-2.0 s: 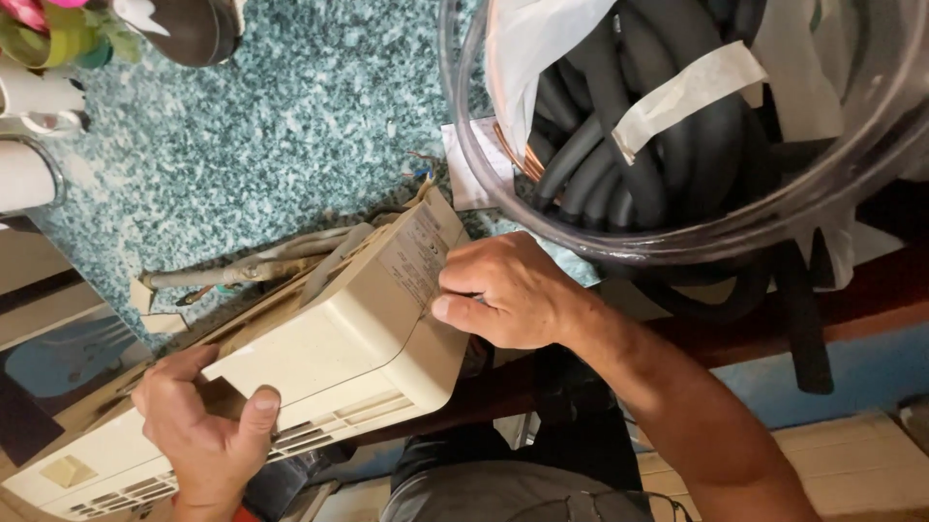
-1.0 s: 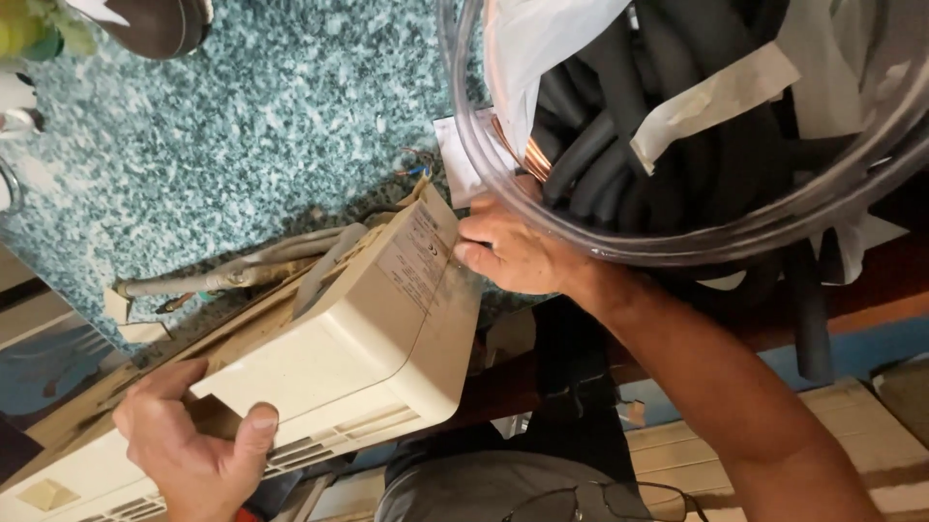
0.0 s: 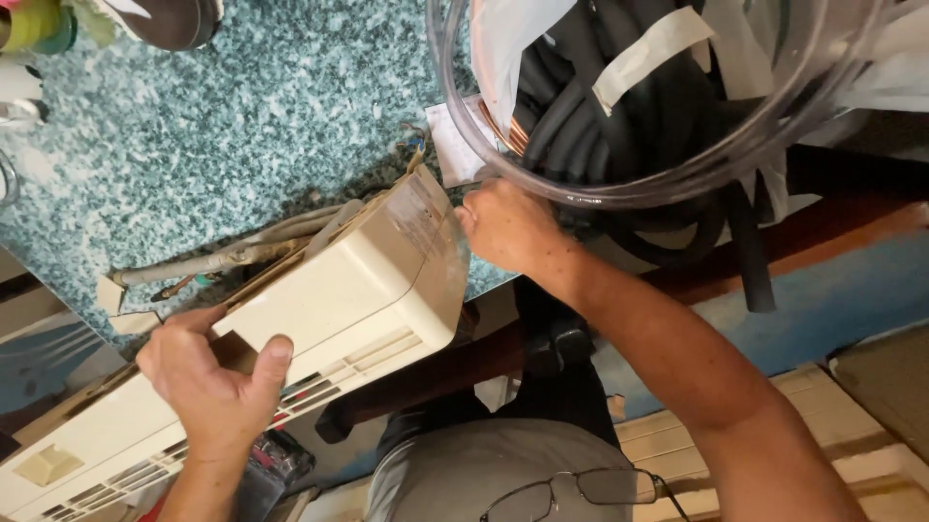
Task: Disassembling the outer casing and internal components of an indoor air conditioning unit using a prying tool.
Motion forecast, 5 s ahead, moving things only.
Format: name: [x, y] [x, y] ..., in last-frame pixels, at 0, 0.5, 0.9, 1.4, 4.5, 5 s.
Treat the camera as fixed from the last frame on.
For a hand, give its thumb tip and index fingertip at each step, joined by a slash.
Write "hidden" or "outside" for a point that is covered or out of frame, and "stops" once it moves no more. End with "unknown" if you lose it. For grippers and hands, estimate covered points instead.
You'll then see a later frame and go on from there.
cream indoor air conditioner unit: [203, 384] [167, 405] [141, 416] [129, 416] [263, 292] [257, 288]
small flat screwdriver: hidden hidden [435, 261] [505, 228] hidden hidden
left hand: [279, 350]/[220, 324] [283, 342]/[226, 321] [290, 318]/[226, 323] [264, 312]/[222, 303] unknown
right hand: [459, 210]/[481, 226] [454, 222]/[479, 234] [445, 248]/[476, 269] [486, 234]/[516, 249] [461, 204]/[467, 201] [410, 91]/[423, 113]

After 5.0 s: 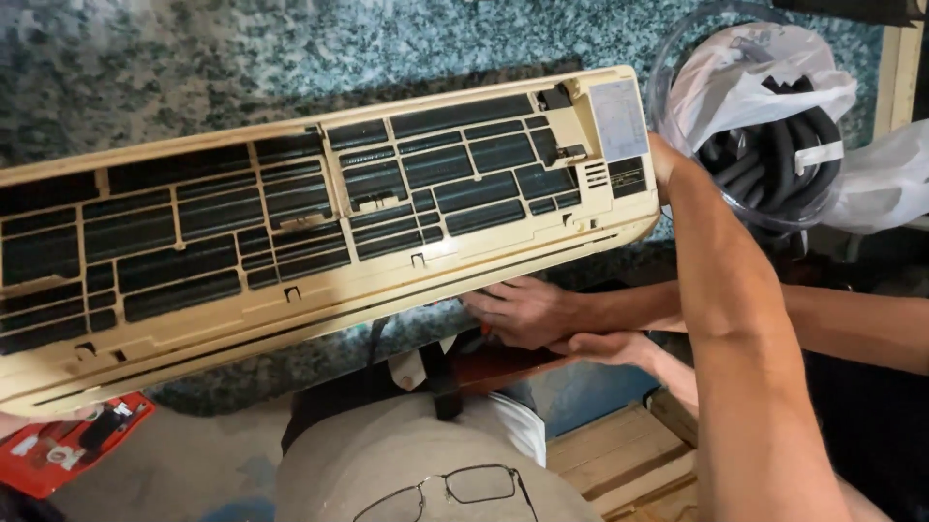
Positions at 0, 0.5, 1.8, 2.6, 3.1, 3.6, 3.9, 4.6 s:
cream indoor air conditioner unit: [322, 239] [323, 221] [381, 198] [369, 202] [331, 224] [368, 198] [377, 221] [342, 307]
small flat screwdriver: hidden hidden hidden hidden hidden [608, 268] [374, 364] [246, 385]
right hand: [634, 113]/[606, 131] [649, 128]/[629, 163] [654, 137]/[646, 182] [653, 129]/[629, 156] [642, 142]/[623, 179] [589, 284]/[587, 270] [389, 387]/[379, 360] [248, 394]/[233, 378]

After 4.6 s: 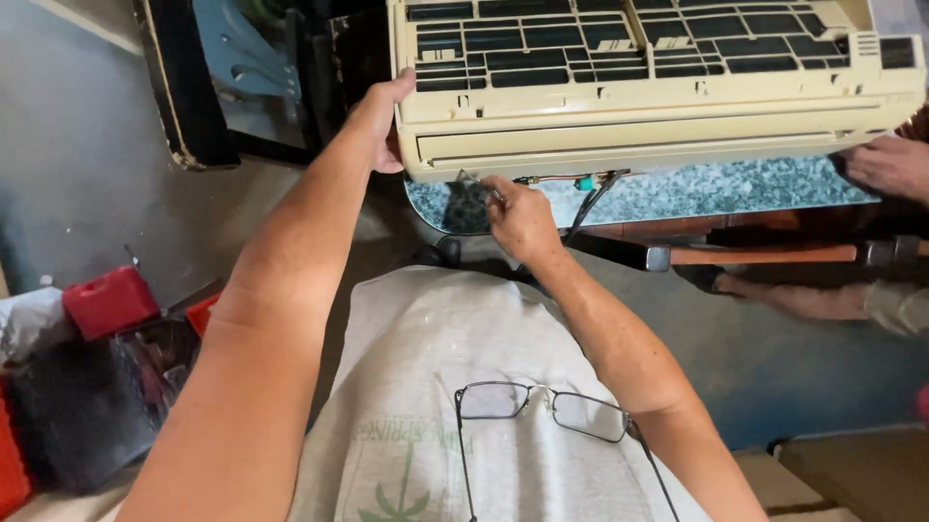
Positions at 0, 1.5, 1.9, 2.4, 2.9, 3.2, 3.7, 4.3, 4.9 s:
small flat screwdriver: [492, 193] [501, 187] [498, 178] [469, 168] [471, 166] [471, 165] [469, 165] [457, 173] [446, 175]
right hand: [493, 200]/[482, 186] [506, 193]/[498, 190] [496, 183]/[489, 185] [489, 176]/[480, 185] [484, 172]/[474, 186] [482, 172]/[473, 181] [487, 167]/[475, 183] [457, 183]/[448, 182] [448, 181]/[441, 183]

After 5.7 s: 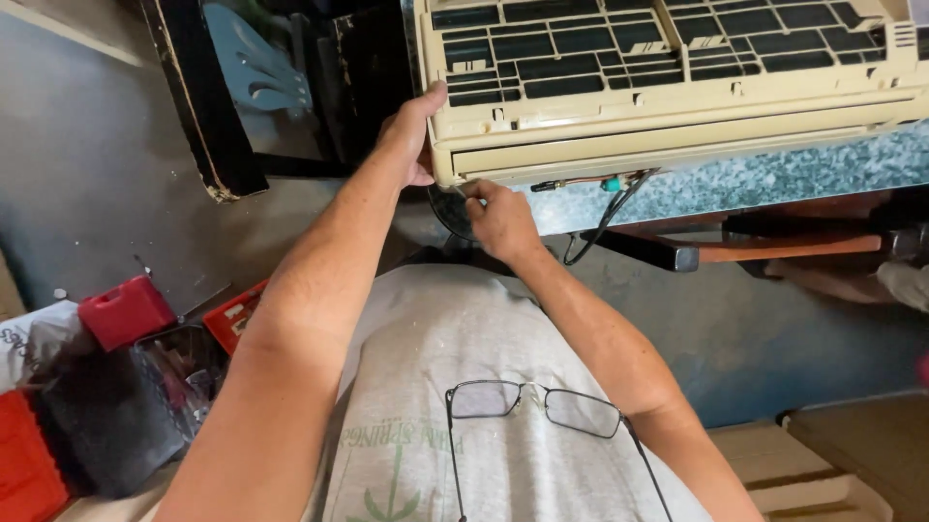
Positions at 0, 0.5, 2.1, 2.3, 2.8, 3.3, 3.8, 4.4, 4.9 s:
cream indoor air conditioner unit: [685, 75] [686, 78] [587, 99] [594, 94] [621, 74] [653, 49] stops
small flat screwdriver: [473, 197] [473, 200] [832, 165] [817, 172] [823, 157] [926, 171] outside outside outside
left hand: [445, 83]/[452, 116] [446, 83]/[457, 118] [374, 174]/[380, 142] unknown
right hand: [474, 200]/[465, 199] [473, 205]/[466, 199] [836, 170]/[824, 175] [824, 176]/[809, 179] [825, 169]/[813, 172] [910, 181]/[919, 178] outside outside outside

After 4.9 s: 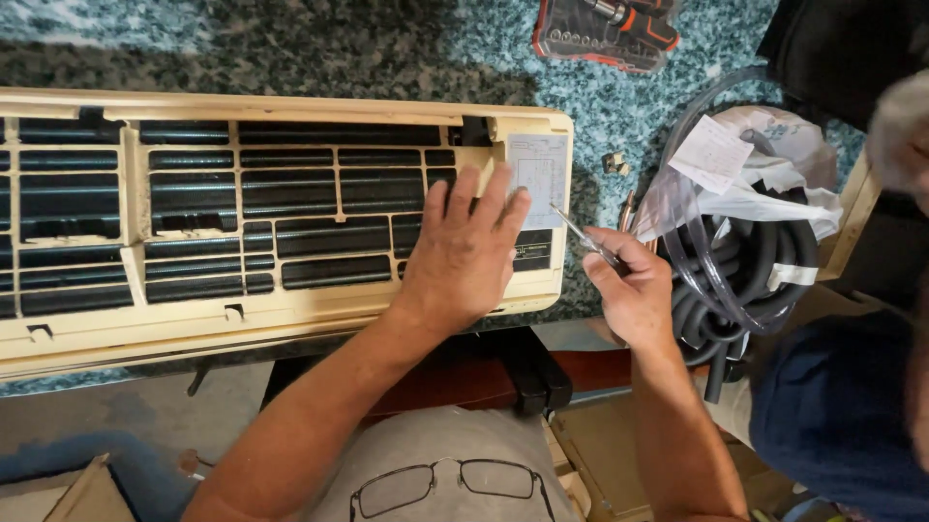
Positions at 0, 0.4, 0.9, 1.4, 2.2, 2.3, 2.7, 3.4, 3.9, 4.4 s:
small flat screwdriver: [588, 239] [591, 250] [601, 265] [599, 281] [543, 315] [544, 316] [533, 323] [533, 316] [535, 298] [535, 295]
left hand: [507, 253]/[521, 196] [525, 210]/[550, 164] [528, 221]/[551, 228] [453, 279]/[471, 219] [450, 274]/[440, 233] [451, 269]/[426, 251] [393, 274]/[404, 293] [416, 267]/[407, 283] [428, 267]/[423, 298] [435, 268]/[444, 270]
right hand: [589, 254]/[588, 232] [591, 262]/[591, 244] [598, 276]/[598, 258] [596, 291]/[596, 273] [552, 324]/[553, 312] [550, 324]/[552, 313] [539, 335]/[544, 324] [547, 323]/[543, 315] [545, 302]/[540, 291] [543, 297]/[531, 286]

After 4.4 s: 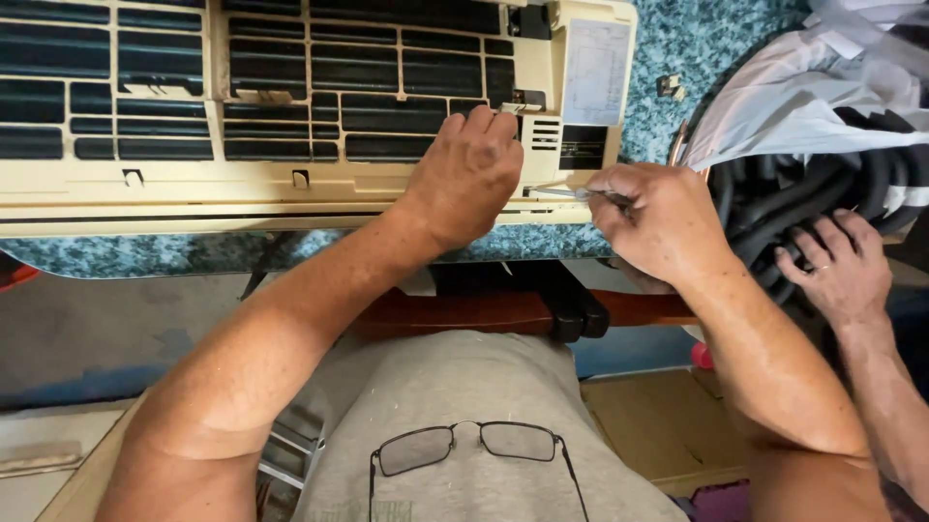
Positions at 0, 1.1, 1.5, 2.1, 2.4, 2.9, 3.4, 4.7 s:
cream indoor air conditioner unit: [239, 104] [246, 114] [267, 127] [242, 120] [242, 115] [263, 101] [258, 109] [276, 130]
small flat screwdriver: [586, 194] [595, 186] [599, 183] [651, 199] [528, 230] [198, 315] [67, 256] [244, 261]
left hand: [486, 169]/[495, 169] [479, 170]/[499, 168] [490, 159]/[506, 177] [10, 212]/[15, 195] outside [4, 189]/outside outside outside
right hand: [595, 195]/[583, 185] [598, 191]/[588, 184] [613, 190]/[608, 182] [655, 201]/[646, 194] [534, 249]/[525, 245] [211, 331]/[196, 333] [100, 285]/[86, 281] [259, 242]/[259, 221]

